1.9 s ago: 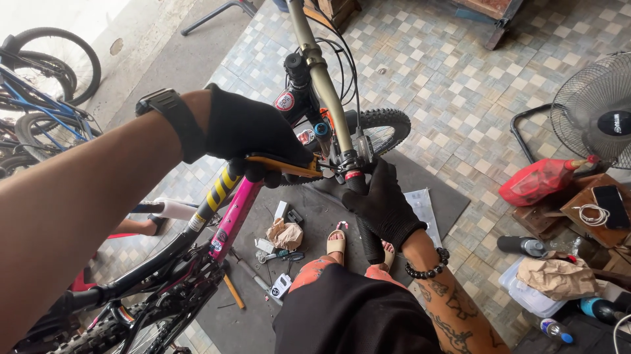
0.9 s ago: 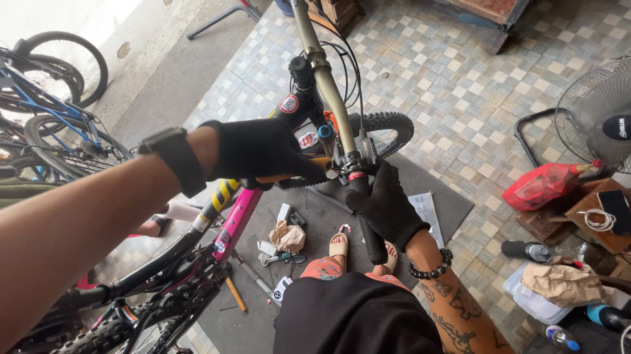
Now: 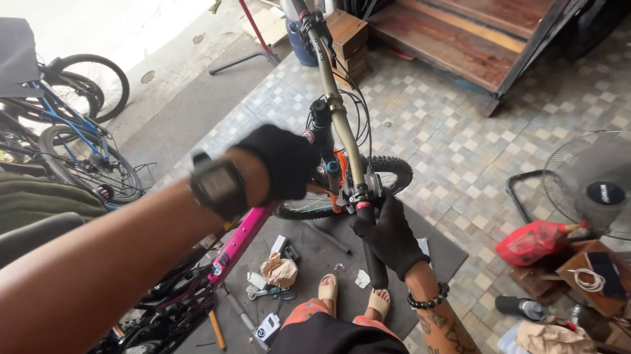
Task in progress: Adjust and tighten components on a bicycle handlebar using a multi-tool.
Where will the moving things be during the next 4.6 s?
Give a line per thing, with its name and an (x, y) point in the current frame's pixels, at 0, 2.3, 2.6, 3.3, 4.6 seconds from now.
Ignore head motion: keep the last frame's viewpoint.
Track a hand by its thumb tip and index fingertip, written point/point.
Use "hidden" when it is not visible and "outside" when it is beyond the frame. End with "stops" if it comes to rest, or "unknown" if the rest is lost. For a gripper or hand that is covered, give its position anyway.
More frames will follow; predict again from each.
yellow folding hex multi-tool: (315, 187) outside outside outside hidden
gold bicycle handlebar with black grips: (335, 102) hidden hidden hidden outside
right hand: (354, 222)/(380, 192) outside outside outside (476, 300)/(481, 294)

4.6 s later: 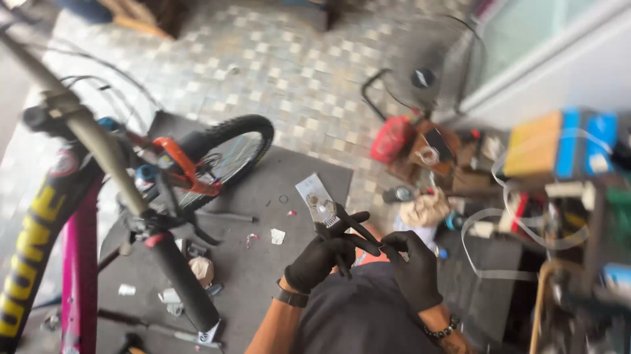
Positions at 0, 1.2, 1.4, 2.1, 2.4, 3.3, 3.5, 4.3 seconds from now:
black-handled cable cutters: (340, 222) (95, 1) outside (22, 47) hidden hidden hidden (46, 37)
left hand: (348, 246)/(365, 219) outside outside (25, 19)/(14, 28) (27, 29)/(11, 36) (0, 13)/outside (4, 12)/outside (37, 22)/(49, 22)
right hand: (386, 247)/(389, 240) outside outside outside outside outside outside outside

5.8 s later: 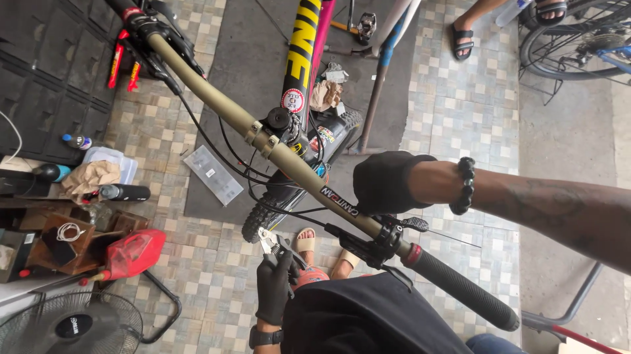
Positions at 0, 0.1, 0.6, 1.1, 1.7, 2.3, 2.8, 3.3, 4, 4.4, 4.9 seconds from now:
black-handled cable cutters: (274, 246) (275, 242) (276, 246) (279, 239) (279, 238) (271, 238) (284, 233) (315, 236) (323, 240) (335, 230) (352, 217)
left hand: (287, 252)/(294, 265) (287, 249)/(294, 264) (288, 251)/(295, 264) (291, 248)/(295, 261) (291, 244)/(294, 248) (284, 243)/(290, 256) (295, 241)/(299, 254) (323, 246)/(321, 254) (336, 245)/(331, 252) (351, 250)/(354, 247) (359, 244)/(377, 233)
right hand: (364, 207)/(383, 210) (368, 209)/(373, 214) (373, 216)/(365, 222) (356, 214)/(374, 214) (367, 206)/(361, 207) (369, 209)/(357, 204) (418, 223)/(390, 221) (419, 214)/(383, 213) (424, 209)/(390, 208) (422, 199)/(414, 221) (417, 181)/(412, 205)

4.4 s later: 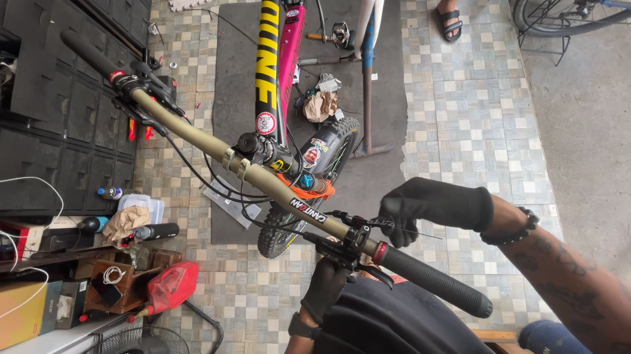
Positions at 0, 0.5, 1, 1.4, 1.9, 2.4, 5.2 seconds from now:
black-handled cable cutters: (332, 249) (344, 234) (358, 218) (360, 210) hidden hidden (136, 251)
left hand: (350, 266)/(353, 263) (353, 260)/(368, 247) (366, 247)/(372, 232) (368, 241)/(361, 216) (371, 239)/(364, 213) (372, 239)/(362, 212) (140, 256)/(134, 258)
right hand: (386, 210)/(390, 232) (384, 194)/(386, 217) (389, 196)/(379, 201) (375, 205)/(378, 213) stops

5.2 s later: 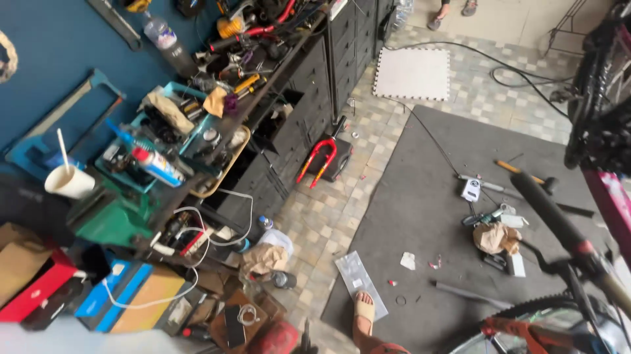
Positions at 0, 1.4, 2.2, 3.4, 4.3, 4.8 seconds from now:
yellow folding hex multi-tool: (246, 84) (246, 84) (419, 48) (425, 54) (419, 88) (462, 123)
gold bicycle handlebar with black grips: (616, 290) (616, 290) (616, 290) (616, 290) (616, 290) (500, 336)
left hand: (311, 345)/(304, 343) (254, 87)/(251, 80) (416, 23)/(427, 40) (440, 45)/(436, 63) (429, 59)/(439, 74) (469, 106)/(479, 116)

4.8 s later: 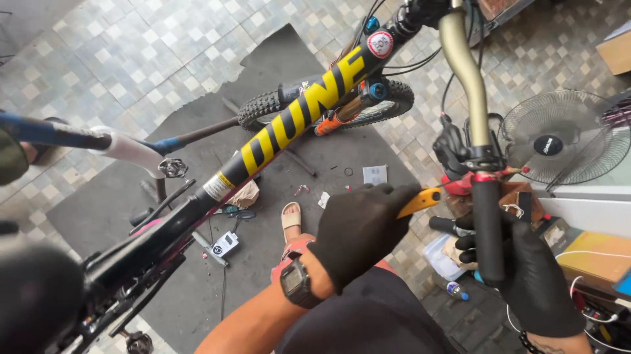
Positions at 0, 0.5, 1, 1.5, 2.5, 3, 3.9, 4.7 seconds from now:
yellow folding hex multi-tool: (419, 202) (432, 204) (429, 209) (435, 210) (432, 203) (520, 226) outside outside
gold bicycle handlebar with black grips: (452, 10) (461, 17) (472, 17) (480, 31) (485, 41) outside outside outside
left hand: (406, 216)/(415, 191) (413, 221)/(429, 195) (410, 225)/(431, 197) (412, 221)/(437, 196) (413, 217)/(440, 190) (586, 230)/(574, 192) (482, 218)/(457, 203) (495, 208)/(471, 194)
right hand: (523, 217)/(475, 209) (515, 217)/(482, 202) (510, 224)/(487, 204) (516, 228)/(479, 220) (517, 226)/(515, 209) (505, 260)/(517, 226) outside outside

